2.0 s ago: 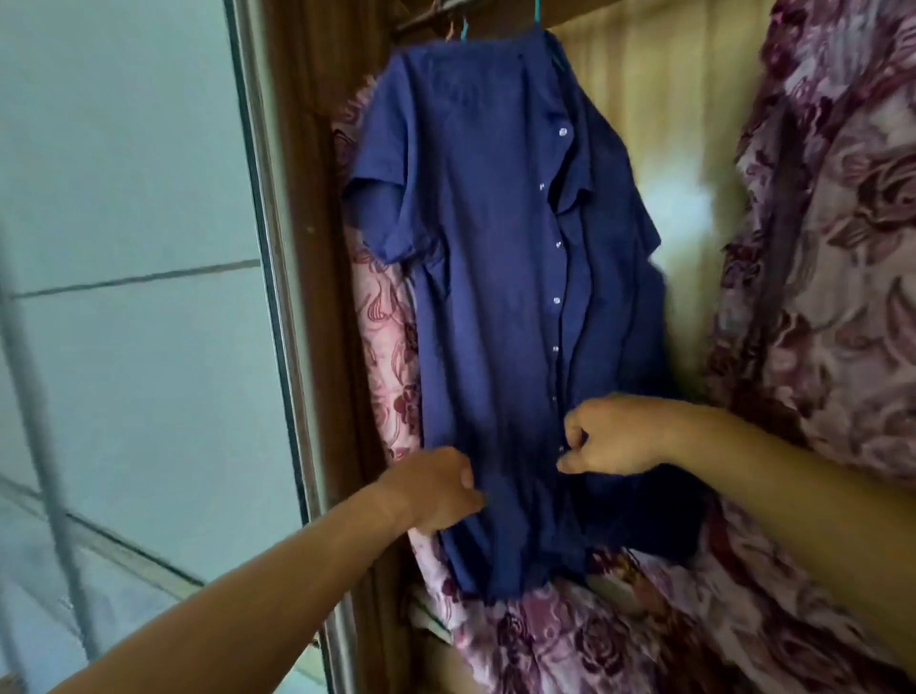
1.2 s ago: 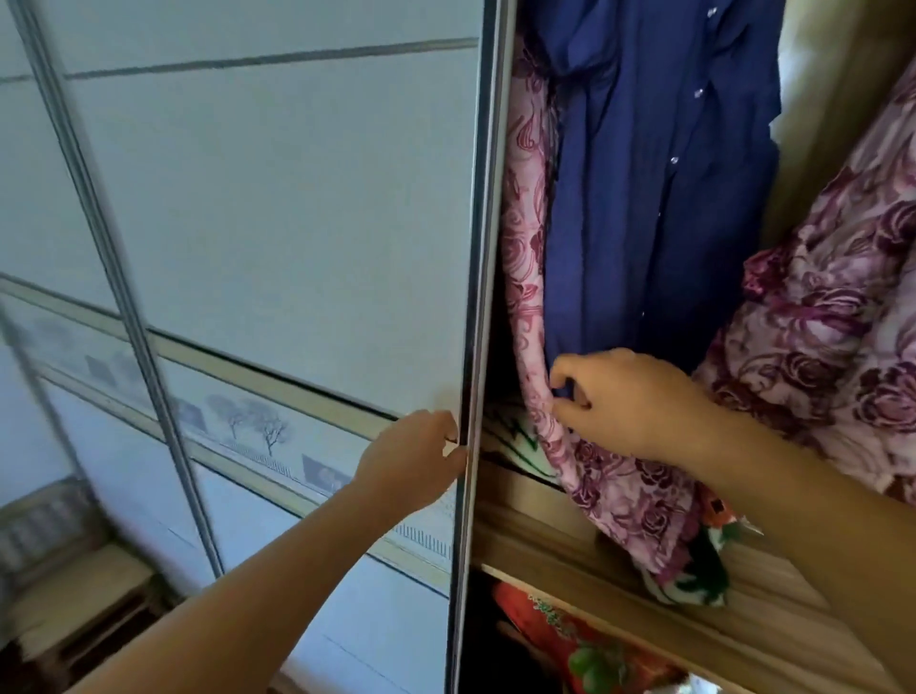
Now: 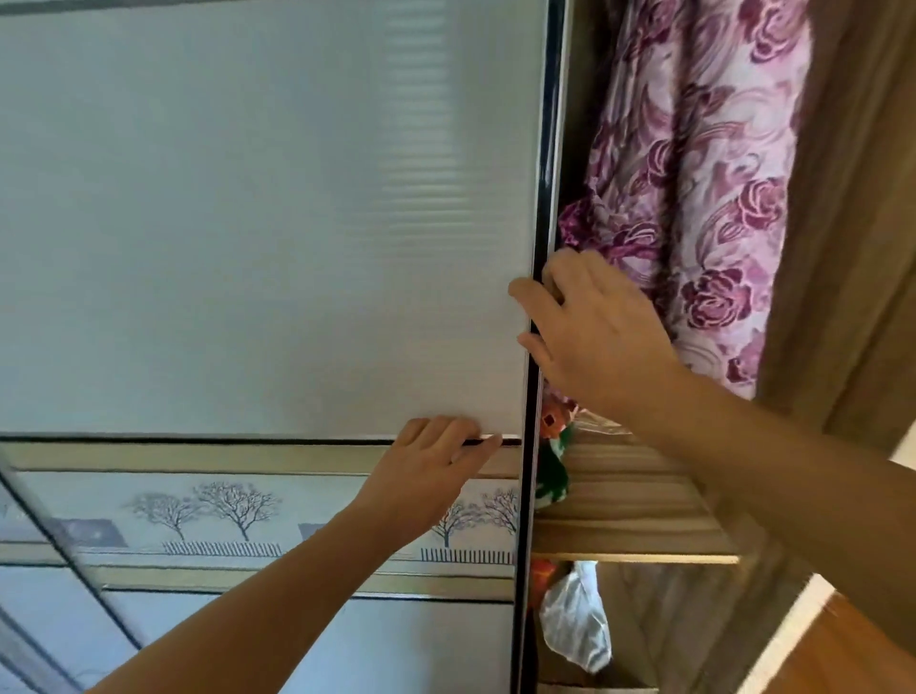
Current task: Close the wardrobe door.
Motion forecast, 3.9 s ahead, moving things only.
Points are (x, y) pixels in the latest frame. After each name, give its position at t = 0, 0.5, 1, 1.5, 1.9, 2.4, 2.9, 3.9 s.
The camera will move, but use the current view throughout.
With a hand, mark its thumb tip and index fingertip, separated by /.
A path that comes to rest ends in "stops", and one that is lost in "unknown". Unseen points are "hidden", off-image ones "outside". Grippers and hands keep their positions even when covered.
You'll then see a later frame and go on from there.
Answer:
white sliding wardrobe door with tree band: (236, 243) (410, 251) (518, 258) (553, 262) (514, 278) stops
left hand: (438, 479)/(487, 436) (570, 466)/(624, 438) (684, 469)/(732, 449) (723, 483)/(777, 459) (715, 499)/(727, 462) (473, 555)/(463, 533) (311, 588)/(306, 568) (93, 536)/(117, 504)
right hand: (537, 328)/(530, 277) (689, 335)/(695, 216) (838, 327)/(867, 211) (894, 330)/outside (884, 370)/(871, 314) (594, 535)/(590, 504) (409, 573)/(417, 539) (144, 546)/(191, 518)

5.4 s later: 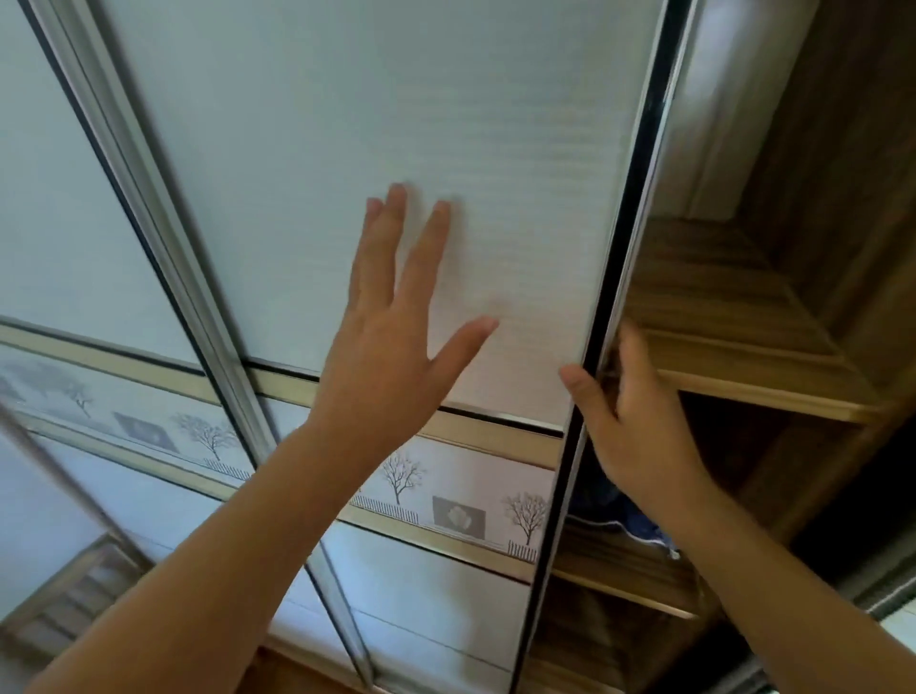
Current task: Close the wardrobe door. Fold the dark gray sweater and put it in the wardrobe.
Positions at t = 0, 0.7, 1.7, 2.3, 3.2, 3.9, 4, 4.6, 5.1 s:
white sliding wardrobe door with tree band: (394, 200) (269, 138) (185, 172) (182, 182) (182, 182) hidden hidden hidden hidden
left hand: (491, 310)/(431, 200) (444, 152)/(391, 7) (260, 160)/(181, 19) (204, 285)/(150, 199) outside unknown
right hand: (566, 368)/(598, 311) (418, 424)/(443, 352) (318, 420)/(301, 335) (323, 443)/(305, 405) outside unknown

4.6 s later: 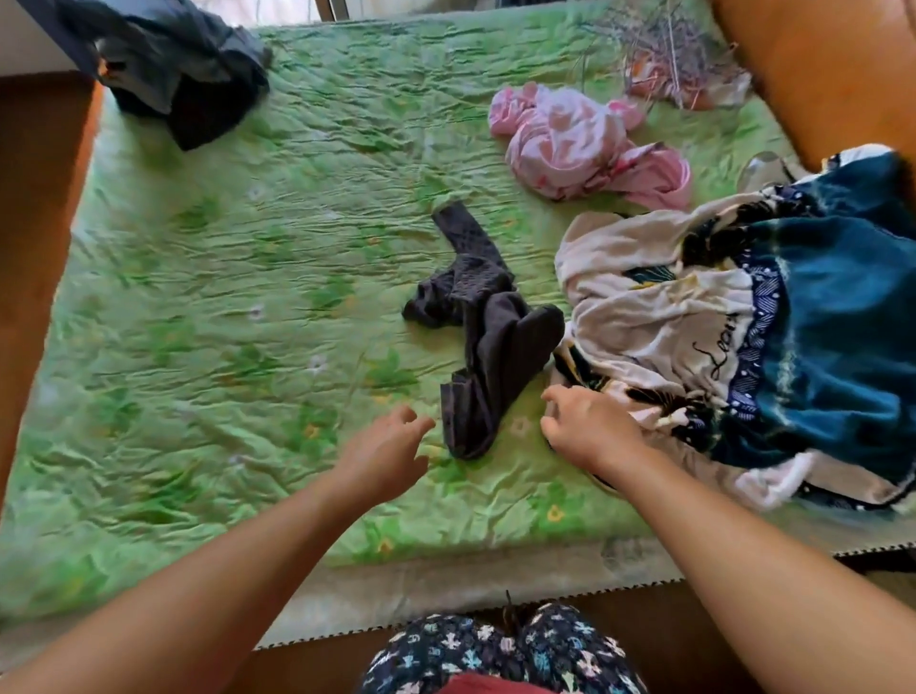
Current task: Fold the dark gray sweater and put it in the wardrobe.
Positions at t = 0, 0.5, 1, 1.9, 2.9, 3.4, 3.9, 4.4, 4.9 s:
dark gray knit sweater: (487, 326) (487, 326) (490, 329) (452, 286) (375, 345) (233, 326) (214, 312) (141, 309) (93, 330)
left hand: (429, 456)/(429, 423) (433, 372)/(437, 348) (426, 328)/(432, 299) (376, 345)/(370, 281) (215, 84)/(279, 53) (169, 330)/(154, 310) (11, 145)/outside outside outside
right hand: (543, 414)/(542, 398) (476, 332)/(472, 319) (495, 321)/(492, 310) (473, 201)/(469, 171) (396, 234)/(359, 134) (165, 45)/(123, 18) (354, 137)/(337, 141) (257, 33)/(228, 17) outside

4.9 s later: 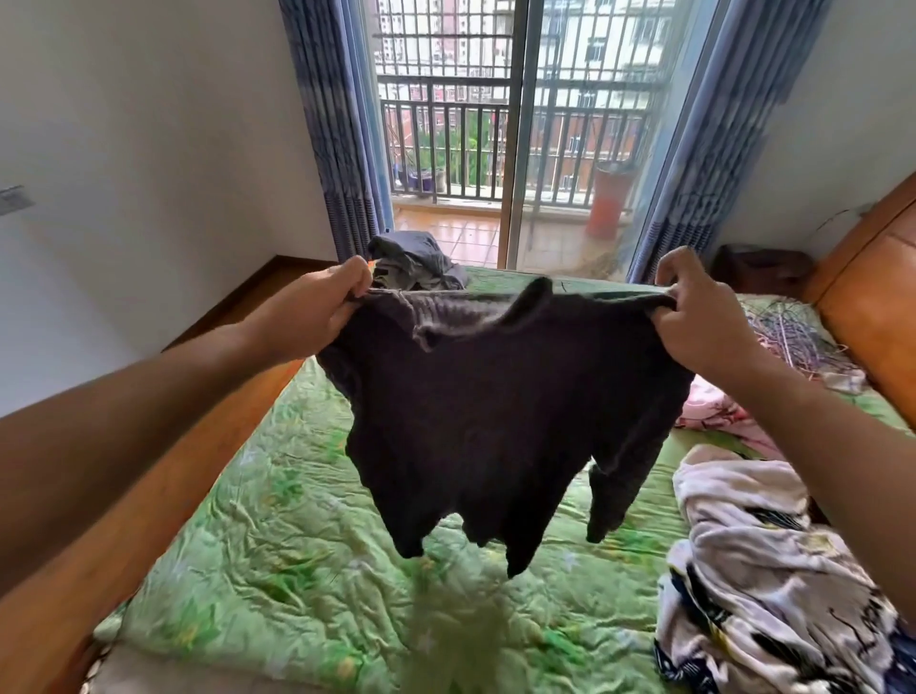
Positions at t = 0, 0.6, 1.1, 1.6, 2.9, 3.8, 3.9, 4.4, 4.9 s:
dark gray knit sweater: (494, 415) (493, 452) (496, 472) (509, 427) (497, 482) (497, 485) (497, 487) (501, 504) (497, 498)
left hand: (349, 301)/(352, 295) (336, 323)/(361, 285) (338, 303)/(350, 267) (368, 306)/(367, 226) (469, 484)/(465, 458) (440, 595)/(418, 578) (442, 608)/(433, 601) (409, 613)/(407, 610) (405, 555)/(385, 544)
right hand: (659, 310)/(656, 285) (659, 356)/(630, 337) (690, 333)/(673, 318) (708, 313)/(695, 274) (526, 482)/(530, 464) (561, 613)/(581, 612) (560, 619)/(565, 618) (601, 618)/(609, 622) (513, 597)/(509, 570)

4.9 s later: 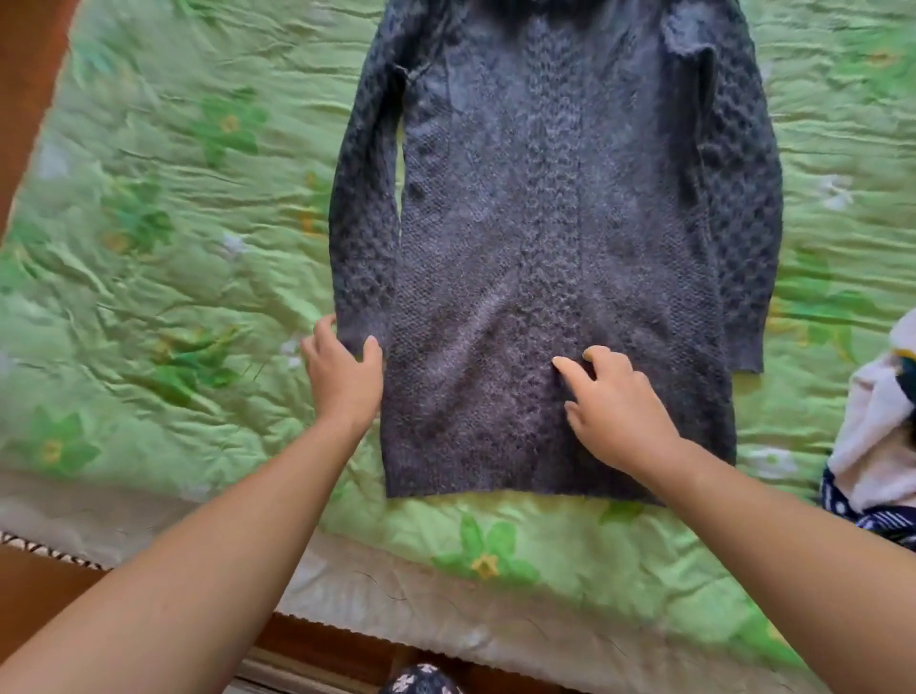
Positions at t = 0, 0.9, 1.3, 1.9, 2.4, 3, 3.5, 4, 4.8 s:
dark gray knit sweater: (551, 229) (552, 228) (564, 214) (570, 236) (562, 212) (570, 234) (583, 244) (561, 242) (552, 256)
left hand: (371, 339)/(334, 320) (431, 319)/(428, 300) (463, 305)/(451, 279) (464, 131)/(463, 103) (424, 118)/(409, 96) (548, 272)/(554, 219) (664, 342)/(670, 322) (585, 348)/(594, 338) (568, 242)/(553, 223)
right hand: (570, 403)/(566, 357) (486, 350)/(488, 345) (493, 421)/(508, 431) (529, 53)/(566, 46) (478, 11)/outside (677, 298)/(699, 276) (777, 320)/(783, 321) (626, 376)/(631, 361) (625, 244)/(645, 215)

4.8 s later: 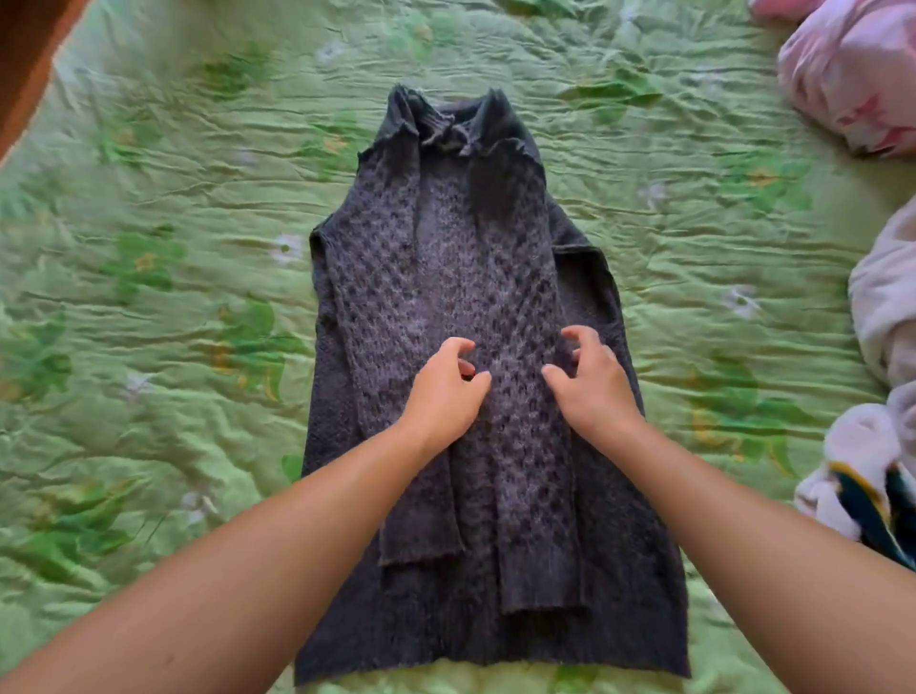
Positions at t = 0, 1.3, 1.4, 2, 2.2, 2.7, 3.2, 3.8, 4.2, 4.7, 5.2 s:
dark gray knit sweater: (472, 379) (469, 340) (470, 336) (469, 354) (469, 358) (468, 351) (457, 257) (462, 318) (464, 401) (464, 407) (463, 398)
left hand: (486, 366)/(473, 343) (435, 271)/(420, 221) (436, 330)/(421, 276) (394, 528)/(411, 503) (415, 595)/(412, 514) (377, 575)/(403, 550) (385, 282)/(386, 226) (380, 469)/(401, 441) (385, 465)/(392, 420) (340, 544)/(350, 524) (409, 521)/(400, 466)
right hand: (544, 363)/(562, 332) (500, 228)/(521, 188) (494, 281)/(522, 242) (539, 515)/(510, 491) (518, 575)/(522, 511) (580, 570)/(565, 556) (537, 301)/(528, 257) (551, 457)/(529, 430) (510, 467)/(531, 440) (602, 528)/(588, 509) (531, 511)/(543, 462)

